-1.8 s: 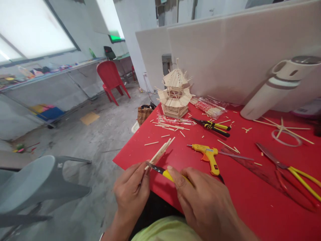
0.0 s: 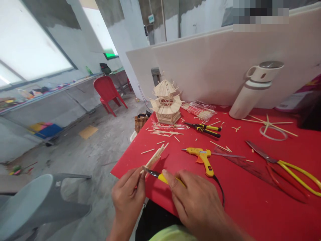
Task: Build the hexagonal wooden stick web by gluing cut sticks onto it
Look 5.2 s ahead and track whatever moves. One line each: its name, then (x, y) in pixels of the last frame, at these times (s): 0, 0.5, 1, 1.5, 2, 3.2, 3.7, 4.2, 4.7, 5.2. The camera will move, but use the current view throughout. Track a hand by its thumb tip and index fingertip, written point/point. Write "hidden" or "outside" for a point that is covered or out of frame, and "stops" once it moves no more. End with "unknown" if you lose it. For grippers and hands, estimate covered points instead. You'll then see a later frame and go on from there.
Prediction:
yellow utility knife: (164, 178) (165, 176) (166, 177) (166, 175) (168, 176) (168, 174) (167, 170) (164, 170) stops
left hand: (144, 173)/(147, 171) (146, 172)/(149, 170) (146, 170)/(148, 168) (147, 170)/(149, 169) (146, 169)/(149, 166) (147, 167)/(150, 165) (148, 168)/(151, 166) (145, 170)/(150, 166) (144, 172)/(150, 166) (145, 173)/(152, 169)
right hand: (175, 185)/(163, 170) (177, 184)/(164, 169) (178, 183)/(165, 168) (178, 182)/(166, 168) (179, 183)/(167, 168) (178, 181)/(166, 166) (177, 179)/(166, 165) (161, 173)/(163, 178) (151, 174)/(160, 173) (149, 171)/(161, 175)

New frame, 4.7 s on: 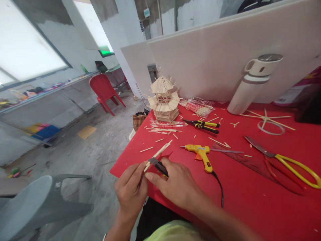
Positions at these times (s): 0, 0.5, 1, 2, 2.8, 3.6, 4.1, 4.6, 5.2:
hexagonal wooden stick web: (157, 155) (158, 156) (158, 156) (156, 155) (149, 149) (159, 160) (162, 164) (162, 162) (158, 165)
yellow utility knife: (162, 169) (161, 168) (161, 169) (161, 171) (191, 149) (309, 150) (301, 151) stops
scissors with red and yellow handles: (271, 156) (271, 156) (271, 156) (271, 156) (271, 156) (271, 156) (271, 156) (282, 156) (185, 165)
left hand: (142, 171)/(148, 165) (144, 172)/(150, 167) (144, 172)/(150, 168) (142, 169)/(147, 165) (146, 164)/(149, 158) (171, 169)/(170, 166) (165, 179)/(168, 177) (163, 172)/(165, 172) (152, 182)/(155, 181)
right hand: (150, 173)/(158, 171) (147, 170)/(160, 173) (148, 168)/(162, 173) (160, 176)/(154, 171) (193, 153)/(187, 144) (286, 140)/(288, 130) unknown

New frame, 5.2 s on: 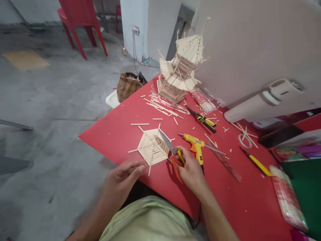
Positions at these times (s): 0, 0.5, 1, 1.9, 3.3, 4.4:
hexagonal wooden stick web: (153, 147) (153, 147) (153, 138) (109, 112) (116, 127) hidden
scissors with red and yellow handles: (175, 152) (174, 152) (188, 146) (170, 145) stops
left hand: (144, 166)/(146, 164) (132, 168)/(138, 158) (160, 152)/(161, 150) (134, 118)/(131, 114) (138, 114)/(139, 114) unknown
right hand: (175, 161)/(175, 149) (175, 161)/(171, 149) (183, 158)/(187, 142) (167, 155)/(172, 135) (166, 153)/(173, 132) (165, 154)/(172, 135)

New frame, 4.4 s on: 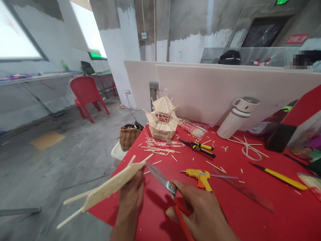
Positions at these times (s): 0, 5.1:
scissors with red and yellow handles: (174, 191) (165, 184)
right hand: (170, 208)/(172, 183) (159, 189)/(164, 197)

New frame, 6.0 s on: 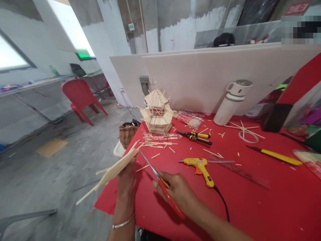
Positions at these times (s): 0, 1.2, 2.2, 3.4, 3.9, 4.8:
hexagonal wooden stick web: (116, 169) (160, 180) (161, 188) (154, 185) (157, 178) (156, 180)
scissors with red and yellow handles: (159, 177) (250, 157) stops
left hand: (135, 156)/(132, 153) (169, 191)/(175, 192) (142, 168)/(143, 170) (136, 186)/(135, 191) (138, 175)/(137, 180) (142, 169)/(142, 171)
right hand: (156, 181)/(159, 188) (199, 170)/(193, 164) (181, 190)/(179, 191) (171, 187)/(167, 181) (168, 186)/(165, 176) (178, 183)/(165, 177)

